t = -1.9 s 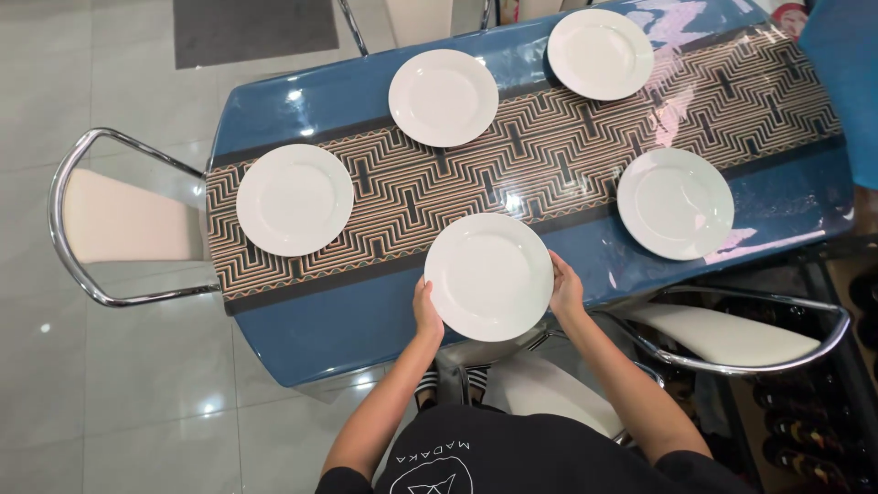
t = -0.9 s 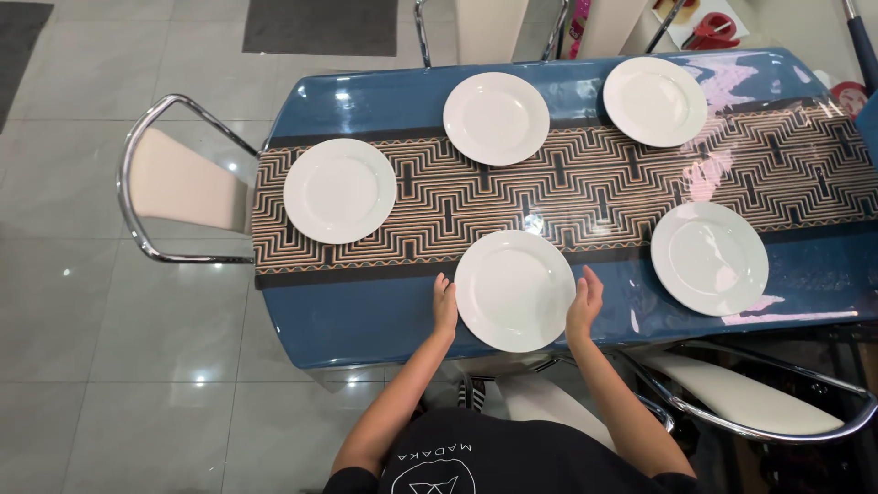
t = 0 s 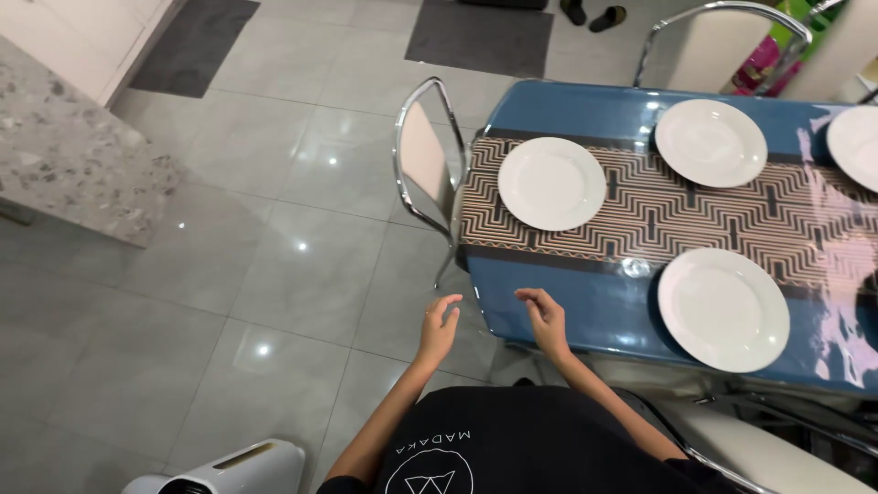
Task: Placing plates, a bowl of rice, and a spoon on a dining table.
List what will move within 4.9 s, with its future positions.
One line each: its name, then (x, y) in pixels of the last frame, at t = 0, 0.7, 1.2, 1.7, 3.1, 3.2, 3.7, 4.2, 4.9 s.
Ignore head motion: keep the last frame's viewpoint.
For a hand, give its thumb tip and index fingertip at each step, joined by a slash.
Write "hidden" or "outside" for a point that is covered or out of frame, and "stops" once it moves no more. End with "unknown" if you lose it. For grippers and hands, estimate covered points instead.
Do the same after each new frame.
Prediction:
left hand: (457, 310)/(461, 297) (387, 251)/(389, 238) (257, 175)/(256, 162) (224, 66)/(224, 57) outside outside outside outside outside
right hand: (531, 298)/(521, 291) (443, 229)/(433, 226) (315, 155)/(307, 153) (267, 61)/(262, 61) outside outside outside outside outside

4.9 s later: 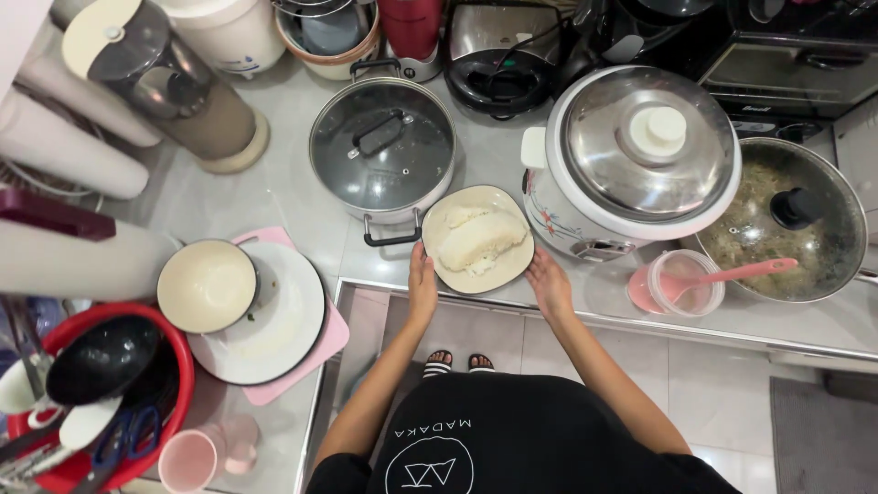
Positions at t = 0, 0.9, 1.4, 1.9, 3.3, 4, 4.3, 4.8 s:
beige bowl of rice: (477, 240) (476, 249) (495, 290) (634, 430) outside outside outside outside
left hand: (428, 258)/(419, 242) (421, 258)/(422, 239) (437, 281)/(442, 259) (564, 371)/(580, 346) outside outside outside outside
right hand: (546, 256)/(535, 249) (543, 251)/(534, 237) (565, 315)/(557, 293) (685, 493)/(678, 453) outside outside outside outside

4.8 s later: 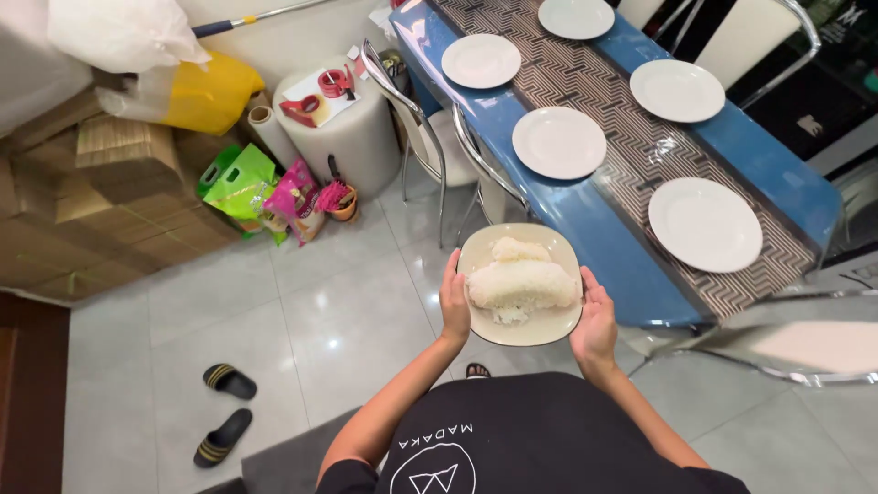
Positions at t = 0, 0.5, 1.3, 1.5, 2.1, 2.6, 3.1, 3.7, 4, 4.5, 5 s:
beige bowl of rice: (520, 284) (476, 151) (523, 83) (537, 83) (556, 96) (567, 93) (566, 95) (572, 68) (572, 68) (572, 68) hidden
left hand: (459, 275)/(459, 251) (430, 137)/(434, 123) (492, 59)/(503, 52) (510, 57)/(522, 52) (538, 70)/(548, 68) (549, 69)/(560, 67) (546, 70)/(553, 71) (510, 65)/(530, 48) (527, 77)/(555, 66) (517, 236)/(546, 252) (473, 464)/outside
right hand: (602, 291)/(581, 271) (543, 158)/(533, 150) (572, 112)/(570, 107) (582, 115)/(582, 109) (595, 130)/(594, 126) (600, 125)/(598, 125) (596, 127)/(595, 130) (577, 129)/(584, 132) (569, 180)/(580, 182) (473, 351)/(491, 356) outside

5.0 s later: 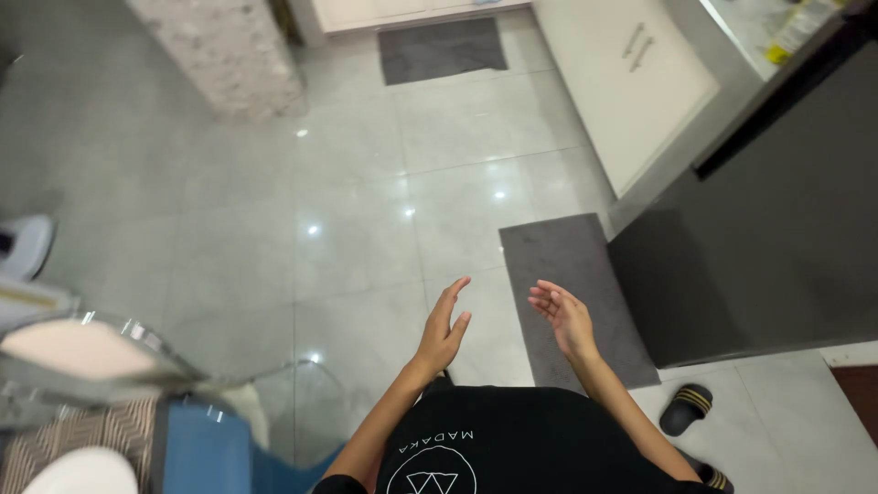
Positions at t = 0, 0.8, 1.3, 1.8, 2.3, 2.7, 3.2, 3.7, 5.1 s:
left hand: (468, 312)/(467, 278) (466, 83)/(469, 66) outside outside outside outside outside outside outside
right hand: (556, 293)/(539, 284) (542, 126)/(535, 123) (546, 3)/(539, 3) outside outside outside outside outside outside

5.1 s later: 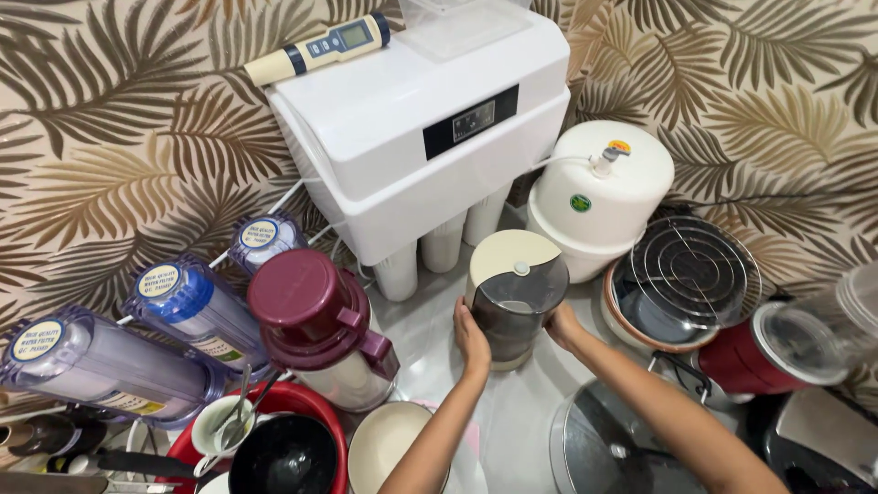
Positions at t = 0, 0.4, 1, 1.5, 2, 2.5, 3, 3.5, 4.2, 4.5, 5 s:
cream utensil holder with smoky rotating cover: (513, 295) (517, 322) (516, 339) (515, 347) stops
left hand: (462, 308)/(460, 296) (457, 323)/(464, 311) (475, 382)/(464, 362) (555, 461)/(554, 416) (488, 409)/(500, 394) (470, 392)/(478, 376) (471, 389)/(471, 361) (472, 391)/(470, 362) (483, 376)/(475, 357) (489, 385)/(483, 375) (477, 397)/(472, 369)
right hand: (542, 305)/(538, 301) (561, 318)/(541, 326) (576, 359)/(564, 341) (546, 388)/(596, 332) (555, 384)/(584, 327) (576, 349)/(605, 308) (561, 364)/(569, 312) (573, 380)/(579, 368) (527, 403)/(528, 386) (555, 390)/(556, 381) (529, 382)/(548, 369)

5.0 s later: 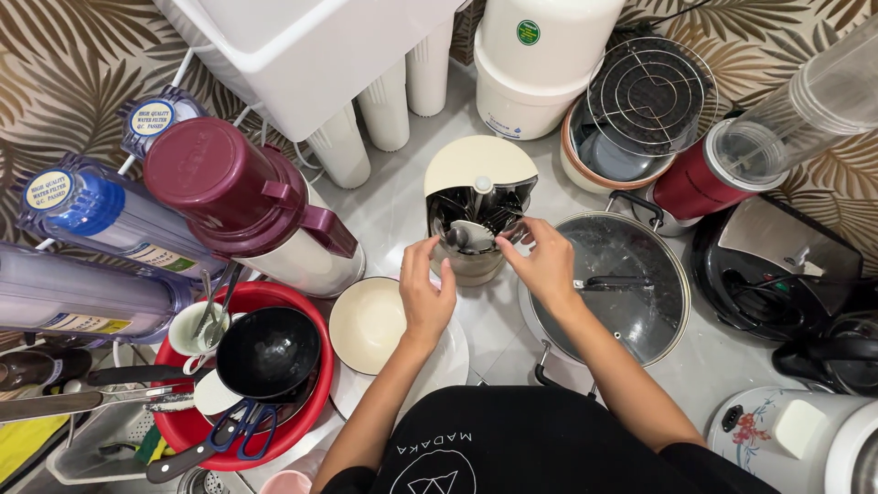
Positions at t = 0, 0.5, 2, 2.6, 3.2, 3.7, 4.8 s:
metal spoon: hidden (511, 214) (536, 238) (553, 305) (552, 325) outside outside
left hand: (445, 263)/(436, 237) (444, 260)/(438, 236) (476, 264)/(476, 236) (512, 323)/(511, 346) (539, 357)/(537, 355) outside outside
right hand: (497, 242)/(514, 227) (526, 216)/(528, 209) (588, 219)/(589, 216) (610, 251)/(598, 255) (552, 330)/(536, 329) outside outside

